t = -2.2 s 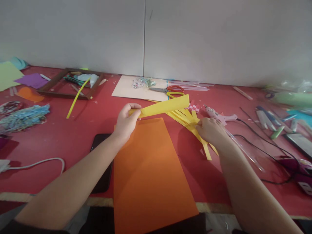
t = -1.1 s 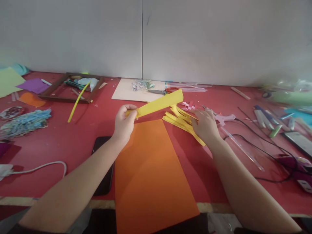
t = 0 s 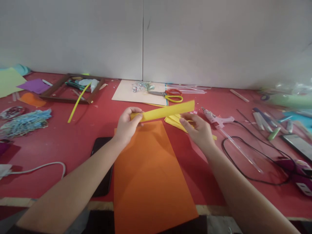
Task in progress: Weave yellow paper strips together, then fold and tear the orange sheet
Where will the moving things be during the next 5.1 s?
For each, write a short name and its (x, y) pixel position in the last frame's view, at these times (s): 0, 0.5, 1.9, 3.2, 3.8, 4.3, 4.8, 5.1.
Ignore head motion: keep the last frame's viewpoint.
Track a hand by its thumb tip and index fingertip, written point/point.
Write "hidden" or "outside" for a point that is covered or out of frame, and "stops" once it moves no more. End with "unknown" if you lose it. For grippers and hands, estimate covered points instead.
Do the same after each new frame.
wide folded yellow paper strip: (165, 112) (182, 125) (185, 127) (183, 125) (192, 121) (182, 126) (176, 118) (176, 118)
left hand: (143, 114)/(140, 112) (162, 135)/(160, 124) (164, 133)/(157, 133) (163, 135)/(155, 135) (158, 128)/(151, 126) (164, 134)/(158, 130) (164, 134)/(156, 127) (165, 134)/(157, 127)
right hand: (180, 119)/(180, 117) (169, 128)/(169, 126) (166, 129)/(166, 129) (165, 130)/(165, 131) (174, 122)/(176, 123) (162, 131)/(163, 134) (167, 126)/(168, 133) (168, 126)/(170, 134)

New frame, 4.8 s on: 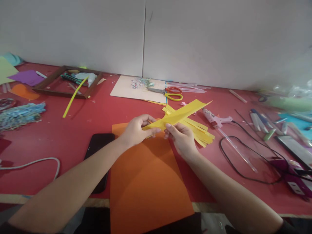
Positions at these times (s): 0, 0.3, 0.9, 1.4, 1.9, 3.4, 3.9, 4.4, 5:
wide folded yellow paper strip: (176, 116) (176, 116) (174, 118) (170, 121) (165, 128) (158, 159) (164, 166) (171, 167) (175, 168)
left hand: (163, 132)/(155, 125) (164, 132)/(156, 125) (163, 136)/(158, 123) (161, 135)/(157, 131) (161, 141)/(167, 132) (163, 144)/(168, 133) (162, 135)/(154, 137) (164, 138)/(154, 139) (164, 138)/(153, 140)
right hand: (167, 123)/(167, 131) (167, 123)/(169, 132) (169, 123)/(173, 131) (166, 124)/(170, 133) (175, 119)/(177, 126) (167, 127)/(171, 131) (162, 130)/(163, 133) (162, 130)/(163, 132) (162, 133)/(162, 134)

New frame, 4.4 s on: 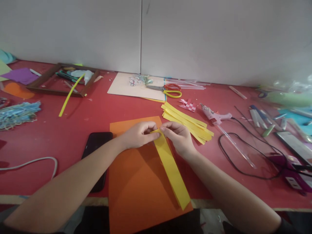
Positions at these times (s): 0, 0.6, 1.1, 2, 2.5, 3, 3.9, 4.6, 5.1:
wide folded yellow paper strip: (170, 165) (173, 166) (166, 154) (149, 122) (134, 109) (154, 125) (155, 125) (165, 149) (163, 146)
left hand: (162, 136)/(152, 137) (162, 135)/(151, 137) (157, 123)/(152, 128) (152, 114)/(150, 116) (135, 99)/(127, 109) (157, 118)/(154, 120) (143, 110)/(141, 102) (159, 137)/(158, 131) (151, 111)/(154, 117)
right hand: (160, 128)/(161, 130) (160, 130)/(161, 132) (161, 130)/(162, 132) (162, 130)/(163, 132) (165, 129)/(166, 130) (158, 127)/(158, 133) (162, 125)/(162, 131) (161, 135)/(152, 136) (161, 127)/(159, 127)

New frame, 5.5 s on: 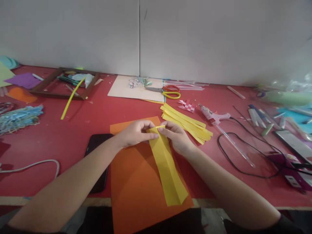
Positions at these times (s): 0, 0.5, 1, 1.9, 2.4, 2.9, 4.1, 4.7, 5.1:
wide folded yellow paper strip: (165, 162) (166, 167) (165, 169) (161, 157) (168, 170) (167, 174) (165, 172) (166, 163) (154, 134)
left hand: (161, 135)/(155, 133) (159, 131)/(155, 133) (158, 129)/(156, 133) (158, 125)/(151, 127) (163, 136)/(155, 136) (160, 134)/(155, 136) (160, 132)/(155, 134) (159, 128)/(154, 129) (140, 107)/(135, 110)
right hand: (159, 128)/(160, 128) (158, 130)/(159, 132) (159, 129)/(163, 127) (158, 131)/(161, 136) (158, 131)/(160, 133) (158, 133)/(159, 135) (160, 131)/(160, 133) (160, 132)/(160, 133) (159, 134)/(160, 135)

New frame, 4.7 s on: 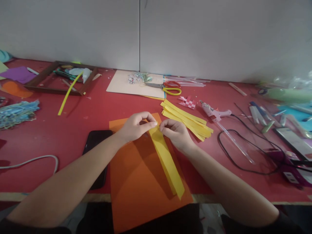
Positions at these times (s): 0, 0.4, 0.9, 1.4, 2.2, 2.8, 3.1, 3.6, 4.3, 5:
wide folded yellow paper strip: (166, 159) (154, 131) (150, 124) (132, 109) (159, 147) (164, 156) (162, 162) (159, 166) (161, 166) (162, 160)
left hand: (159, 125)/(154, 126) (140, 103)/(134, 106) (158, 124)/(154, 121) (142, 102)/(136, 107) (158, 120)/(148, 113) (159, 124)/(155, 121) (160, 129)/(156, 129) (158, 126)/(156, 130) (158, 125)/(156, 129) (157, 117)/(153, 124)
right hand: (160, 129)/(161, 130) (159, 131)/(160, 132) (160, 129)/(162, 130) (161, 129)/(162, 130) (158, 132)/(163, 135) (163, 124)/(160, 115) (159, 125)/(162, 127) (157, 128)/(161, 128) (158, 127)/(161, 129) (161, 122)/(165, 128)

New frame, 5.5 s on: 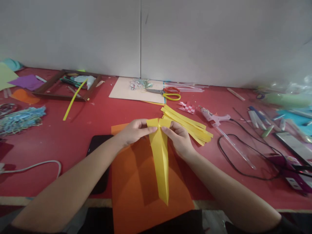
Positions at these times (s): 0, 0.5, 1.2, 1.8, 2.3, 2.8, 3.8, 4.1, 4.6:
wide folded yellow paper strip: (161, 157) (160, 155) (159, 152) (159, 150) (160, 149) (160, 149) (159, 144) (159, 143) (161, 142)
right hand: (162, 127)/(164, 131) (163, 126)/(168, 133) (163, 126)/(163, 128) (163, 127)/(166, 132) (164, 125)/(166, 130) (162, 127)/(162, 129) (162, 127)/(159, 126) stops

